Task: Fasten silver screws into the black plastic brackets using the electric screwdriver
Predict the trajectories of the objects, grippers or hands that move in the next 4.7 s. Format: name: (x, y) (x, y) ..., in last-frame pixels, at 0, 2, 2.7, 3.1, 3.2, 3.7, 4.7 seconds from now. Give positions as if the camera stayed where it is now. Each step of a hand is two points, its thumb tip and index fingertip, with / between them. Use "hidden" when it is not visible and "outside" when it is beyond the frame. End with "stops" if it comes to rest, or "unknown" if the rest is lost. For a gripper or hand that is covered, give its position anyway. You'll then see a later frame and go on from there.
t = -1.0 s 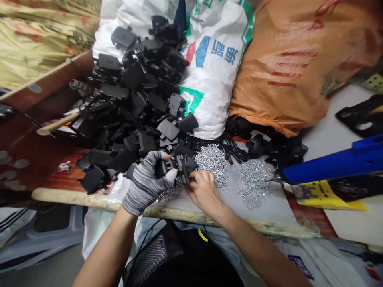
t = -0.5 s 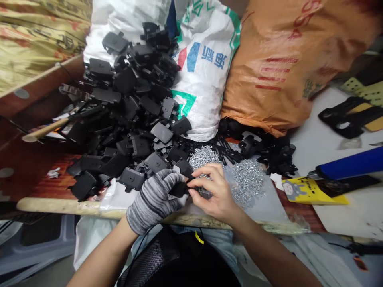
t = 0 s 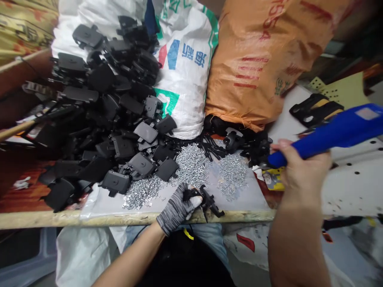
blue electric screwdriver: (329, 136) (312, 155) stops
black plastic bracket: (141, 165) (109, 184) (163, 163) (179, 172) (180, 175) (187, 186) (193, 193)
left hand: (203, 196)/(195, 197) (126, 195)/(126, 192) (162, 167)/(156, 155) (183, 184)/(172, 169) (185, 186)/(174, 171) (194, 194)/(192, 181) (204, 191)/(200, 190)
right hand: (281, 140)/(304, 138) (182, 144)/(180, 144) (178, 165)/(171, 158) (191, 179)/(186, 168) (192, 182)/(188, 170) (202, 198)/(190, 189) (200, 190)/(195, 193)

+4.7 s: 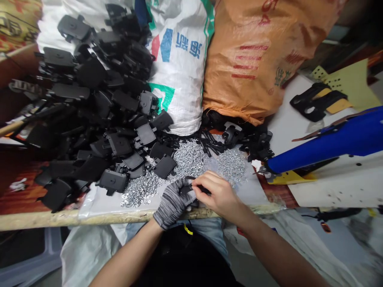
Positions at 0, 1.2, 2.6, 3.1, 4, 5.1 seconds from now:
blue electric screwdriver: (329, 142) (329, 142) (329, 142) (329, 142) hidden (264, 164)
black plastic bracket: (190, 190) (190, 186) (160, 167) (185, 184) (195, 189) (193, 188)
left hand: (202, 188)/(198, 186) (199, 192)/(198, 187) (162, 175)/(156, 179) (193, 189)/(192, 180) (200, 194)/(199, 186) (202, 193)/(200, 188)
right hand: (197, 187)/(192, 190) (198, 183)/(197, 188) (200, 185)/(200, 184) (200, 184)/(193, 181) unknown

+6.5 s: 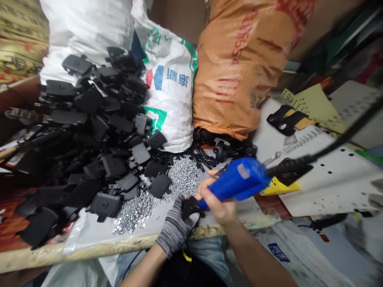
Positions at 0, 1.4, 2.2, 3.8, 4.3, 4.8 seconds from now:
blue electric screwdriver: (235, 182) (275, 154) stops
black plastic bracket: (190, 207) (207, 212) (200, 234) hidden (182, 237) (178, 213)
black plastic clamp piece: (221, 147) (220, 231) (209, 255) hidden (197, 248) (195, 212)
left hand: (199, 213)/(189, 195) (209, 215)/(217, 218) (200, 228)/(205, 225) (199, 252)/(197, 259) (190, 235)/(182, 237) (188, 218)/(183, 209)
right hand: (209, 183)/(215, 172) (208, 205)/(195, 197) (206, 226)/(196, 218) unknown

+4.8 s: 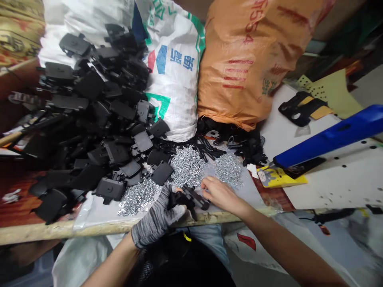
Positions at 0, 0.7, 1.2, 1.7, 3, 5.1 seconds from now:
blue electric screwdriver: (329, 138) (329, 138) (329, 138) (329, 138) (259, 144) (280, 132)
black plastic bracket: (178, 199) (180, 191) (173, 231) (128, 196) (189, 196) hidden
black plastic clamp piece: (195, 199) (192, 214) (189, 227) (143, 191) (207, 199) hidden
left hand: (187, 204)/(183, 196) (190, 193)/(183, 183) (180, 241)/(181, 219) (137, 197)/(133, 191) (198, 196)/(189, 194) (158, 227)/(155, 214)
right hand: (208, 190)/(205, 191) (189, 185)/(186, 186) (180, 234)/(176, 226) (165, 200)/(162, 202) (225, 153)/(235, 140) (254, 138)/(239, 139)

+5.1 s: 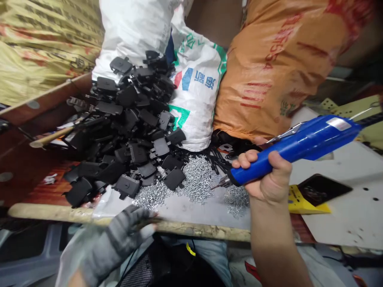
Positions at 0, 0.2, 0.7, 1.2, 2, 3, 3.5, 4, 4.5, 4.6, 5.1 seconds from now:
blue electric screwdriver: (296, 148) (294, 148) (281, 171) (317, 166) stops
black plastic bracket: hidden hidden hidden hidden (193, 176) (197, 188) (198, 191) (199, 194) (197, 192) (199, 192) (198, 199)
left hand: (170, 223)/(167, 212) (215, 208)/(205, 186) (209, 190)/(209, 179) (165, 151)/(167, 146) unknown
right hand: (270, 151)/(256, 151) (280, 152)/(257, 145) (261, 173)/(258, 158) (221, 162)/(224, 158) (208, 174)/(206, 169) (207, 202)/(203, 187) (208, 204)/(204, 188) (211, 201)/(205, 189) (210, 200)/(203, 188) (210, 201)/(203, 188) (216, 205)/(207, 200)

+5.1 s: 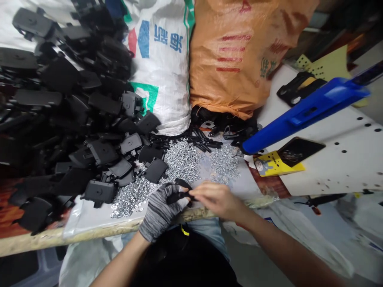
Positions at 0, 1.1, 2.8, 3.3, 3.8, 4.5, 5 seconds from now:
blue electric screwdriver: (302, 117) (316, 137) (236, 169) (299, 122) stops
black plastic bracket: (181, 191) (187, 193) hidden (190, 167) (188, 183) (184, 209) (189, 220)
black plastic clamp piece: hidden hidden hidden hidden (216, 185) (201, 229) (206, 247)
right hand: (200, 192)/(190, 190) (268, 141)/(286, 125) (195, 178)/(196, 165) (199, 145)/(199, 137) (194, 166)/(196, 168) (192, 207)/(181, 191) (189, 228)/(177, 207)

